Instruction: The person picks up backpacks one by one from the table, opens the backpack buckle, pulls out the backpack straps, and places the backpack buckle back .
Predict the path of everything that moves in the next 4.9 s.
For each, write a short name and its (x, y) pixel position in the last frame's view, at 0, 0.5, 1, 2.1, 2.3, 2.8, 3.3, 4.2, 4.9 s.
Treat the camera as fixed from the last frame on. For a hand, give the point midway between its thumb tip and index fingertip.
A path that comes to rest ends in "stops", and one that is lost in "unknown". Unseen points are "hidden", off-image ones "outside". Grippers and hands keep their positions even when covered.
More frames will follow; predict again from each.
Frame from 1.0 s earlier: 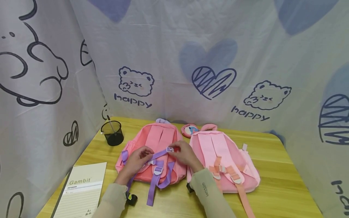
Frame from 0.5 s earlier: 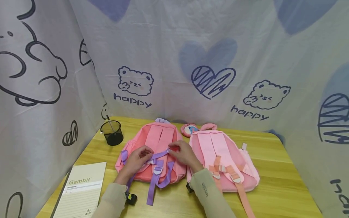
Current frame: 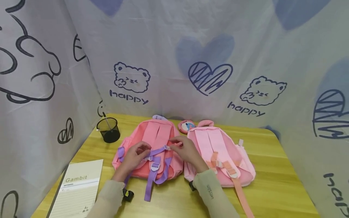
left hand: (151, 147) (181, 154) (215, 160) (212, 158) (211, 159) (208, 160) (208, 162) stops
right hand: (170, 141) (207, 142) (222, 157) (214, 160) (214, 160) (211, 162) stops

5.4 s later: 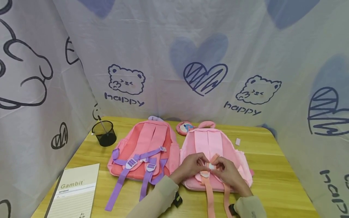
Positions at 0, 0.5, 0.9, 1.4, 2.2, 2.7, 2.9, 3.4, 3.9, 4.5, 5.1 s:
left hand: (206, 164) (207, 164) (207, 164) (207, 163) (207, 163) (206, 163) (205, 161) (205, 158) (204, 159) (202, 158) (202, 157)
right hand: (209, 165) (209, 165) (209, 166) (209, 166) (210, 166) (210, 166) (210, 165) (211, 164) (210, 164) (212, 155) (205, 155)

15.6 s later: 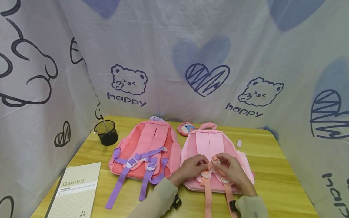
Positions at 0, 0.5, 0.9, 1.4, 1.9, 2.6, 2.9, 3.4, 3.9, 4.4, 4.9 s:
left hand: (206, 163) (207, 162) (206, 163) (206, 164) (207, 163) (207, 162) (208, 157) (209, 157) (207, 155) stops

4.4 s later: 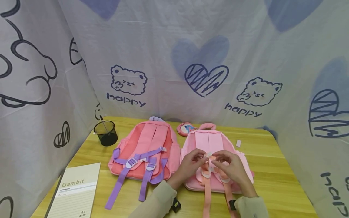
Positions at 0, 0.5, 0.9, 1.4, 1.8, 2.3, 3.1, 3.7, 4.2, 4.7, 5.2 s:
left hand: (205, 154) (205, 155) (205, 155) (204, 154) (204, 155) (204, 156) (207, 159) (205, 161) stops

